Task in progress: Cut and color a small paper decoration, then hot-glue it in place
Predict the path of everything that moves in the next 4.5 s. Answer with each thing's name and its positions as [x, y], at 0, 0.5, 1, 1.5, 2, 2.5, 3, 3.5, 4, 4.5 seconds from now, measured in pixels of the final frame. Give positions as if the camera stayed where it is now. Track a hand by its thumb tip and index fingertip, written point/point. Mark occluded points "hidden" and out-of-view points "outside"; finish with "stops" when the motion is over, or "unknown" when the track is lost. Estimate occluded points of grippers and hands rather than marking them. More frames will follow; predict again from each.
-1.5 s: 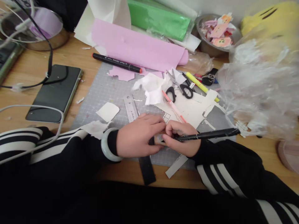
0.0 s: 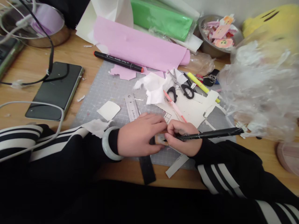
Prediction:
right hand: [165, 137]/[175, 138] [165, 137]/[175, 138] [165, 137]/[175, 138] [165, 136]/[174, 138] [165, 136]/[174, 138] [164, 136]/[174, 138] [165, 136]/[174, 138] [168, 132]/[177, 136] stops

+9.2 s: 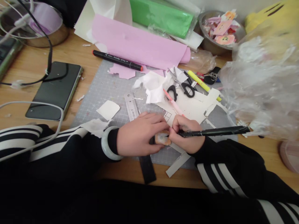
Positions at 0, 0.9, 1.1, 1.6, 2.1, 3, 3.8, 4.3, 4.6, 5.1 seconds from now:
right hand: [170, 131]/[179, 134] [170, 132]/[179, 134] [171, 130]/[180, 133] [169, 131]/[178, 134] [169, 132]/[178, 134] [165, 134]/[174, 136] stops

